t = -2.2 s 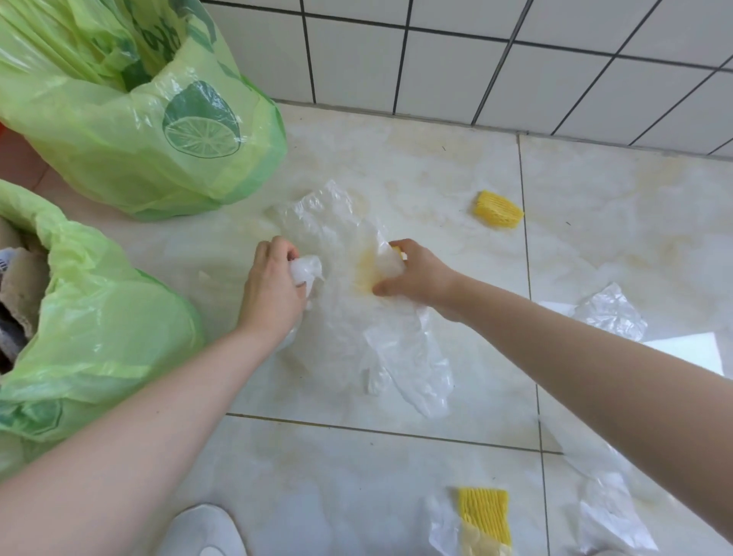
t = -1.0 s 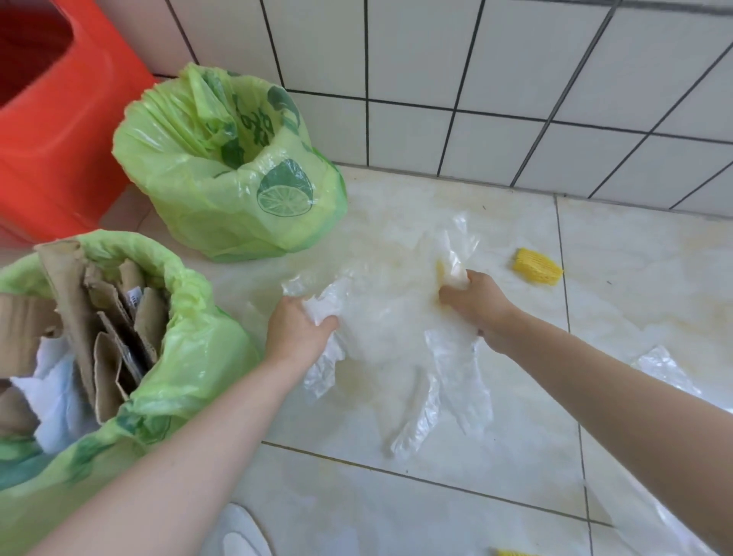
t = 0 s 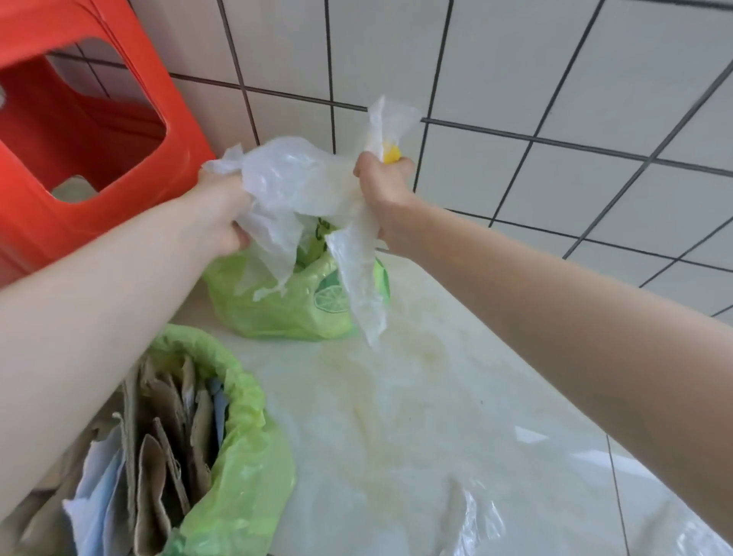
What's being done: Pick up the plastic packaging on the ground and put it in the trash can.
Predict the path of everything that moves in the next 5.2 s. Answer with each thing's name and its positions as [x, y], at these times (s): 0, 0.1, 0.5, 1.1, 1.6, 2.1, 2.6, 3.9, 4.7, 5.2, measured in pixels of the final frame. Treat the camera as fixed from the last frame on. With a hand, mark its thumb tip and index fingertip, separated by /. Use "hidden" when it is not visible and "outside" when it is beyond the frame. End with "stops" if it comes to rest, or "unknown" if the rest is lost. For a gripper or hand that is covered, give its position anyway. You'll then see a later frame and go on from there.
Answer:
crumpled clear plastic packaging with yellow foam net: [315, 195] [302, 180] [271, 188] [283, 244] [295, 265] [303, 264] [314, 263] hidden hidden hidden
crinkled clear plastic bag: [693, 536] [693, 536] [693, 536] [693, 536] [693, 536] [693, 536] [693, 536] outside outside outside
left hand: [265, 188]/[269, 177] [239, 178]/[249, 163] [277, 180]/[265, 180] [297, 265]/[301, 200] [292, 289]/[291, 266] [356, 250]/[344, 224] [503, 454]/[502, 437] outside outside outside
right hand: [362, 167]/[382, 169] [349, 156]/[370, 157] [301, 189]/[290, 170] [292, 259]/[299, 249] [307, 237]/[311, 234] [418, 279]/[406, 250] [603, 500]/[586, 467] outside outside outside

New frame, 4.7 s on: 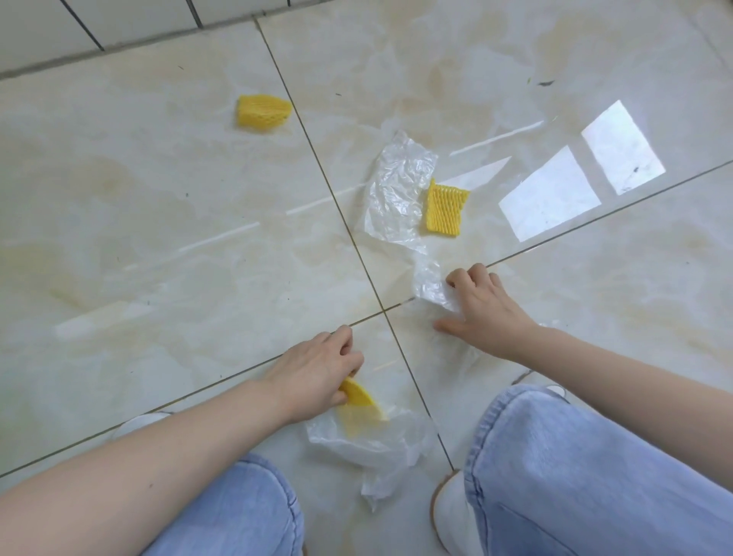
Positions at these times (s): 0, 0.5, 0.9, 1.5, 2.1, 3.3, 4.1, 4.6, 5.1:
yellow foam net sleeve: [359, 402] [337, 316] [389, 430] [360, 413] [299, 297] [257, 120] [277, 162] [255, 199] [174, 245]
small clear plastic wrapper: [372, 447] [372, 447] [395, 448] [392, 420] [326, 301] [281, 129] [294, 176] [284, 209] [223, 265]
crinkled clear plastic bag: [401, 206] [401, 203] [400, 196] [398, 202] [400, 197] [372, 162] [378, 188] [315, 192] [239, 198]
yellow foam net sleeve: [446, 209] [446, 209] [446, 209] [462, 231] [480, 201] hidden [383, 196] [332, 184] hidden
yellow foam net sleeve: [263, 111] [263, 111] [263, 111] [263, 111] [263, 111] [263, 111] [268, 117] [247, 173] hidden
left hand: [347, 386]/[351, 369] [326, 318]/[322, 322] [381, 416]/[405, 401] [337, 400]/[359, 399] [301, 306]/[294, 294] [242, 128]/[249, 79] [257, 156]/[263, 139] [239, 202]/[241, 160] [167, 254]/[161, 236]
right hand: [434, 321]/[450, 285] [450, 278]/[463, 277] [455, 250]/[444, 220] [444, 271]/[457, 251] [454, 244]/[473, 213] [385, 198]/[395, 167] [403, 213]/[383, 177] [341, 190]/[327, 173] [271, 195]/[258, 196]

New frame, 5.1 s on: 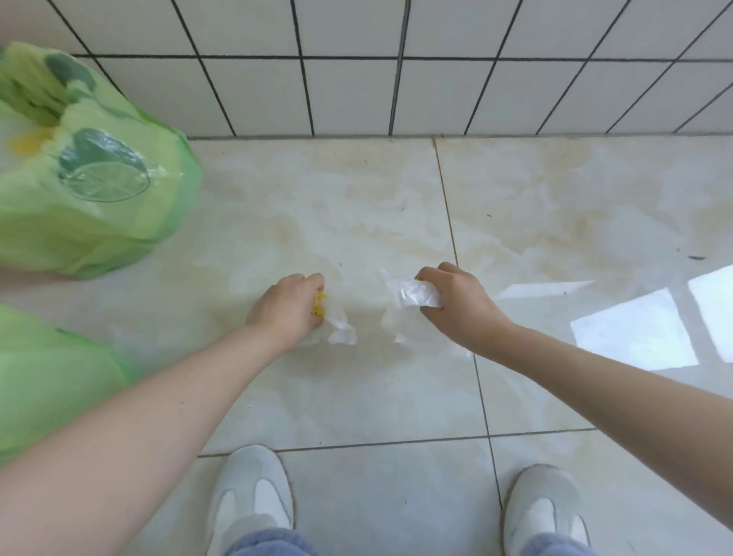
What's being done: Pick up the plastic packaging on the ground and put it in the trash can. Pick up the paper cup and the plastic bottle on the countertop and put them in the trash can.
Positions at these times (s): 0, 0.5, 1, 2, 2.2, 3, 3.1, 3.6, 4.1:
yellow foam net sleeve: [318, 305] [179, 79] hidden hidden hidden hidden hidden hidden hidden
small clear plastic wrapper: [337, 326] [223, 110] outside hidden hidden hidden hidden hidden hidden
crinkled clear plastic bag: [410, 300] [321, 202] outside [89, 198] [4, 133] [19, 117] stops
left hand: [315, 314]/[316, 298] [207, 106]/[195, 87] outside outside outside unknown
right hand: [428, 299]/[416, 297] [304, 190]/[298, 201] outside [30, 150]/[49, 125] outside unknown

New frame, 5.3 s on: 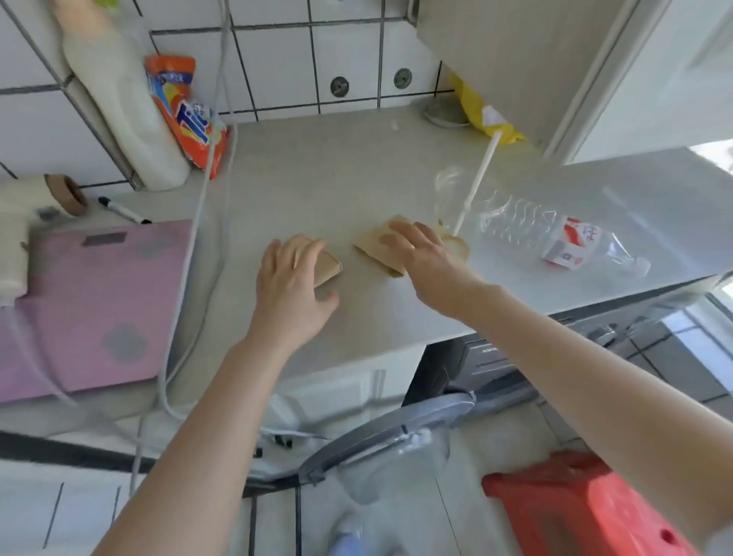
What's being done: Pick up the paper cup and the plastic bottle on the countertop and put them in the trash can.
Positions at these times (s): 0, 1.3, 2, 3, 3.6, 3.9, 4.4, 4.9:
flattened brown paper cup: [322, 267] [554, 501] outside outside outside outside stops
flattened brown paper cup: [385, 244] outside outside outside outside stops
left hand: [329, 294]/[316, 250] [522, 498]/[540, 467] outside outside outside outside outside outside
right hand: [427, 267]/[386, 235] outside outside outside outside outside outside outside

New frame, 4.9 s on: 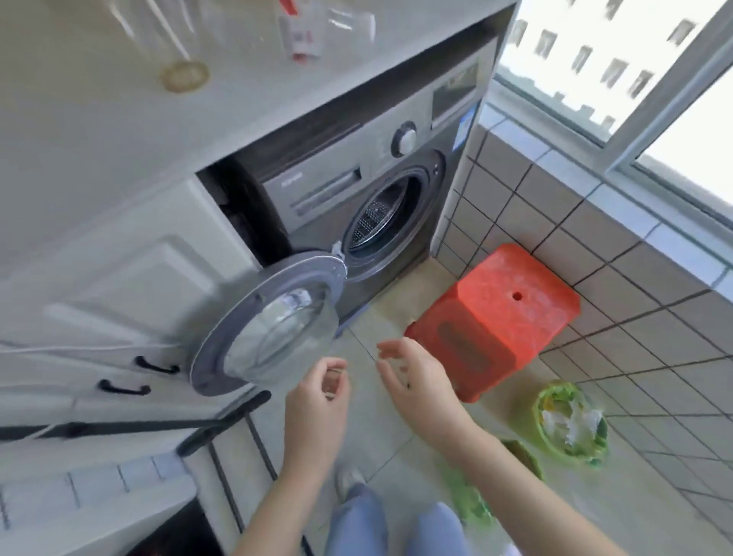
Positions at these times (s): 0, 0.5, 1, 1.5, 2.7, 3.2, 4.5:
clear plastic cup with straw: [172, 40] [172, 40] [172, 40] [165, 27] [383, 173] [598, 393] [568, 411]
clear plastic bottle with red label: [295, 29] [295, 29] [295, 29] [297, 46] [466, 245] [701, 520] [575, 442]
left hand: [346, 377]/[351, 368] [223, 210]/[223, 196] [169, 42]/[110, 20] [193, 31]/outside [399, 208]/[380, 135] [643, 453]/[620, 379] [570, 425]/[565, 397]
right hand: [380, 362]/[377, 348] [278, 177]/[272, 159] [251, 9]/outside [230, 40]/outside [431, 226]/[489, 201] outside [587, 430]/[585, 435]

